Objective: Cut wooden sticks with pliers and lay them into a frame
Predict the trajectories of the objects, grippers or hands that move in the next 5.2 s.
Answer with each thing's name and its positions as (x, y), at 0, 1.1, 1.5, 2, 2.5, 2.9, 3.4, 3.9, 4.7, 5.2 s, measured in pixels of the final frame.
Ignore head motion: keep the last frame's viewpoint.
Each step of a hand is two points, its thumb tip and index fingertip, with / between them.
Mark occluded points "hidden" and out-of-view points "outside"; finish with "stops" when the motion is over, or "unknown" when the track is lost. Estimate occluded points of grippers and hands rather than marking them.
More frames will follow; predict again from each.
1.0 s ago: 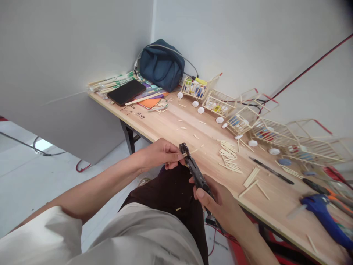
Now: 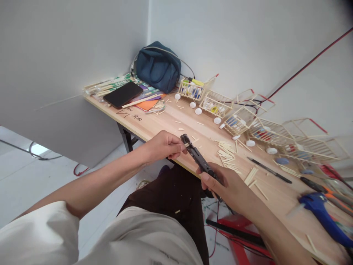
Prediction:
black cutting pliers: (200, 160) (203, 143) (193, 132) (188, 132) (188, 128) (189, 127) (250, 120) (331, 138) (326, 138) (327, 141)
short wooden sticks: (189, 144) (194, 130) (184, 124) (179, 124) (178, 122) (174, 123) (188, 128) (233, 140) hidden hidden
left hand: (188, 149)/(185, 156) (194, 137)/(191, 144) (183, 128)/(183, 132) (181, 127)/(179, 131) (180, 125)/(179, 129) (179, 123)/(178, 128) (195, 126)/(193, 130) (232, 141)/(227, 143) (233, 169)/(231, 168) (218, 217)/(219, 217)
right hand: (200, 174)/(199, 177) (199, 155)/(212, 168) (190, 142)/(203, 154) (186, 141)/(197, 152) (186, 138)/(200, 149) (188, 134)/(199, 147) (245, 123)/(233, 137) (320, 139)/(285, 141) (315, 139)/(281, 141) (319, 140)/(284, 141)

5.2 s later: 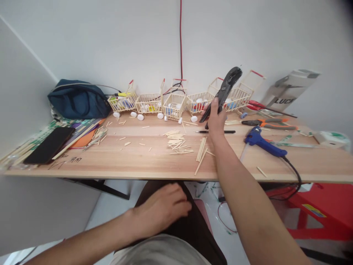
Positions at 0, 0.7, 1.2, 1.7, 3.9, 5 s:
black cutting pliers: (222, 95) (219, 98) (218, 99) (216, 99) (207, 103) (208, 102)
left hand: (183, 208)/(187, 206) (158, 227)/(169, 231) (150, 164)/(155, 155) (137, 145)/(140, 136) (120, 125)/(118, 132) (152, 121)/(148, 122)
right hand: (216, 97)/(204, 109) (214, 100)/(204, 111) (211, 102)/(202, 112) (210, 102)/(202, 112) (201, 106)/(196, 116) (202, 106)/(196, 116)

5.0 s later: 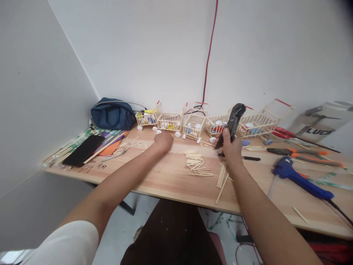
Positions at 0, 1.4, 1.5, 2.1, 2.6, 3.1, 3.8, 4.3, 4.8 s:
black cutting pliers: (232, 126) (228, 127) (227, 127) (227, 127) (227, 127) (225, 129) (226, 127) (228, 126) (256, 124)
clear and green plastic wrapper: hidden hidden hidden hidden hidden hidden (165, 144) (301, 123) (275, 155)
right hand: (226, 129)/(218, 137) (221, 131)/(215, 138) (221, 130)/(215, 138) (221, 131)/(215, 139) (220, 132)/(214, 140) (218, 133)/(213, 140) (219, 131)/(214, 139) (222, 130)/(215, 138) (246, 128)/(230, 134)

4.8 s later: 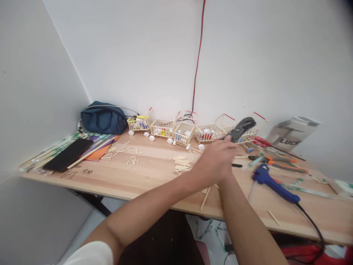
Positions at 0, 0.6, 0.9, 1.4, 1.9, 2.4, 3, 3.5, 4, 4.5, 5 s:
black cutting pliers: (237, 134) (265, 146) (258, 144) (204, 138) (198, 140) (197, 142) (199, 140) (203, 138) (204, 138) (204, 137) (207, 135)
long wooden stick: hidden hidden hidden hidden hidden hidden hidden hidden hidden (110, 149) (172, 152)
left hand: (220, 155)/(230, 154) (94, 152)/(99, 146) (97, 153)/(98, 144) (97, 154)/(99, 146) (93, 154)/(98, 146) (94, 158)/(99, 151) (95, 158)/(96, 153) (93, 157)/(92, 152) (95, 155)/(96, 153) (113, 150)/(116, 151) (169, 165)/(170, 164)
right hand: (229, 138)/(215, 143) (262, 145)/(244, 143) (256, 142)/(238, 139) (199, 144)/(201, 151) (192, 147)/(197, 153) (192, 148)/(197, 155) (194, 147)/(198, 154) (197, 145)/(199, 151) (197, 145)/(199, 151) (198, 144)/(200, 150) (197, 141)/(194, 143)

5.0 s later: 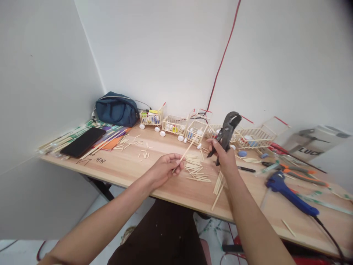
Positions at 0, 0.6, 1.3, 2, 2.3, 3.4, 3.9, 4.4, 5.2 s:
black cutting pliers: (224, 135) (249, 137) (247, 139) (211, 139) (212, 138) hidden (209, 142) (204, 145) (201, 141)
long wooden stick: (188, 149) (211, 153) (214, 156) (192, 164) (191, 164) (200, 172) (224, 183) (194, 120) (190, 128)
left hand: (184, 162)/(184, 161) (193, 154)/(194, 154) (184, 154)/(187, 154) (200, 147)/(195, 149) (202, 149)/(194, 147) (202, 150)/(207, 150) (204, 154)/(207, 157) (196, 141)/(192, 146) (197, 143)/(191, 148)
right hand: (213, 140)/(208, 142) (229, 137)/(231, 141) (231, 136)/(230, 140) (199, 147)/(201, 151) (199, 146)/(201, 151) unknown

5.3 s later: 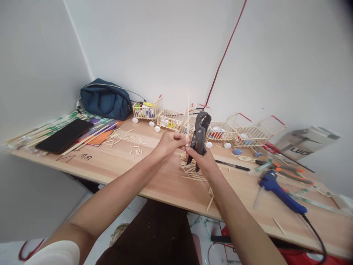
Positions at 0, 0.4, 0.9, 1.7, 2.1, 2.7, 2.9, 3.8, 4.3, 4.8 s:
black cutting pliers: (199, 138) (198, 138) (181, 148) (180, 153) (179, 160) (175, 170) (172, 167) (168, 168) (161, 164) (156, 160)
long wooden stick: (188, 123) (186, 124) (166, 136) (164, 137) (166, 133) (171, 137) (170, 138) (169, 144) (166, 143) (160, 142)
left hand: (194, 140)/(187, 145) (192, 140)/(186, 145) (173, 149)/(172, 151) (174, 154)/(167, 159) (167, 157)/(162, 163) (157, 160)/(154, 168) (156, 160)/(154, 168) (153, 160)/(154, 165) (148, 159)/(150, 162) (143, 157)/(145, 160)
right hand: (185, 147)/(189, 154) (184, 148)/(186, 155) (167, 162)/(174, 162) (167, 167)/(173, 172) (171, 168)/(171, 177) (174, 175)/(177, 189) (170, 177)/(177, 188) (162, 178)/(175, 191) (156, 170)/(170, 185) (152, 165)/(165, 177)

